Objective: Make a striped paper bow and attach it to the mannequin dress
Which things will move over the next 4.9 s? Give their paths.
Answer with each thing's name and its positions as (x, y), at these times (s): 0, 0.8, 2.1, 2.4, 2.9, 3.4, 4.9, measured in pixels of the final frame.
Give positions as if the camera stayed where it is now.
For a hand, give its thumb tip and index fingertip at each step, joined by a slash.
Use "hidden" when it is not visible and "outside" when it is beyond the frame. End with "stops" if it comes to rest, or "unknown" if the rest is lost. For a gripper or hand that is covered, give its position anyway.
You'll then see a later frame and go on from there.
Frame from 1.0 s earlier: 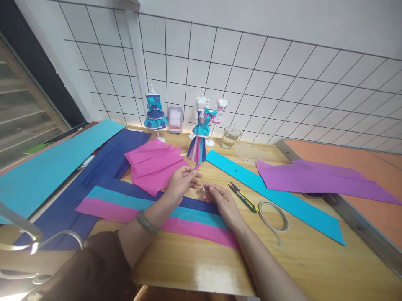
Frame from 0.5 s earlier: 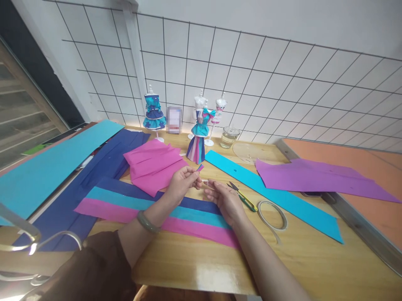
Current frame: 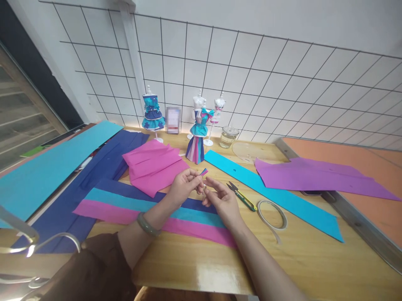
right hand: (206, 189)/(206, 179) (214, 191)/(206, 186) (206, 190)/(201, 189) (209, 190)/(210, 176) (208, 191)/(202, 189) (205, 192)/(204, 191) (209, 190)/(215, 184)

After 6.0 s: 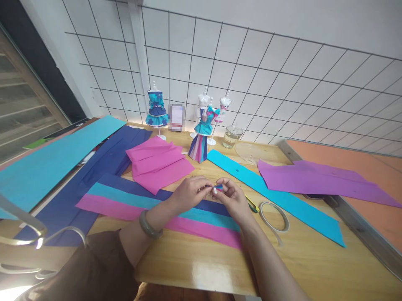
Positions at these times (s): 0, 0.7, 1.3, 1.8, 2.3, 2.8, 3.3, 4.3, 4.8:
right hand: (215, 190)/(218, 184) (215, 189)/(219, 172) (216, 188)/(214, 180) (217, 188)/(214, 182) (216, 188)/(215, 174) (215, 189)/(216, 174) (215, 189)/(214, 176) (213, 189)/(212, 191) (214, 188)/(213, 188)

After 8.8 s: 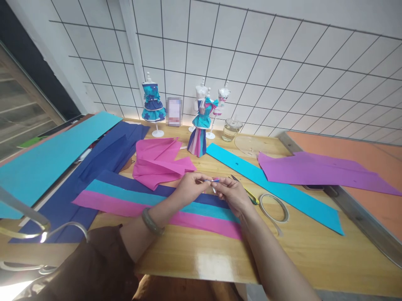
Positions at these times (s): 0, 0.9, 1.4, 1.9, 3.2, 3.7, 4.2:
short white strip of double-sided tape: (214, 188) (214, 188) (213, 189) (215, 189) (209, 184) stops

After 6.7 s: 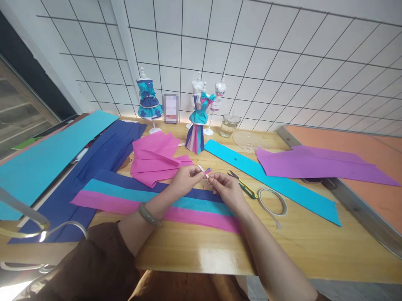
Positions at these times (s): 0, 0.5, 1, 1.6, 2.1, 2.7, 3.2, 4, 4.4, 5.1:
short white strip of double-sided tape: (202, 170) (204, 171) (201, 168) (204, 170) (206, 170) (206, 173) (201, 164) (182, 164) hidden hidden
left hand: (206, 173)/(208, 177) (209, 177)/(209, 181) (206, 172)/(206, 176) (209, 175)/(211, 177) (208, 178)/(212, 174) (201, 167)/(201, 164) (192, 159)/(191, 156) (182, 152)/(184, 154) (209, 175)/(210, 170) (208, 176)/(212, 177)

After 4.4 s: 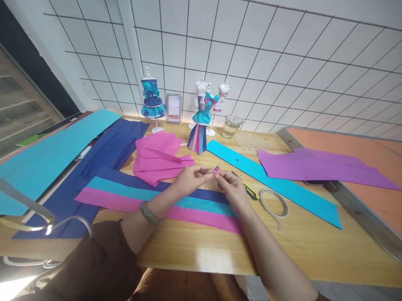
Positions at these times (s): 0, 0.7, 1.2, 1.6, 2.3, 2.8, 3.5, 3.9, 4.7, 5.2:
small folded striped paper bow: (215, 171) (213, 172) (210, 170) (211, 173) (209, 170) (213, 174) (212, 181) (210, 186) (205, 207) (211, 192)
left hand: (212, 175)/(213, 170) (211, 176)/(215, 177) (208, 174)/(211, 175) (209, 176)/(211, 178) (209, 173)/(209, 175) (211, 177)/(211, 182) (210, 182)/(208, 188) (208, 189)/(205, 193) (203, 209)/(202, 211) (209, 193)/(207, 197)
right hand: (217, 175)/(213, 178) (213, 176)/(211, 180) (210, 178)/(208, 174) (212, 177)/(212, 182) (213, 177)/(213, 182) (214, 176)/(214, 182) (213, 180)/(209, 181) (210, 184)/(209, 180) (207, 194)/(209, 174) (219, 174)/(214, 180)

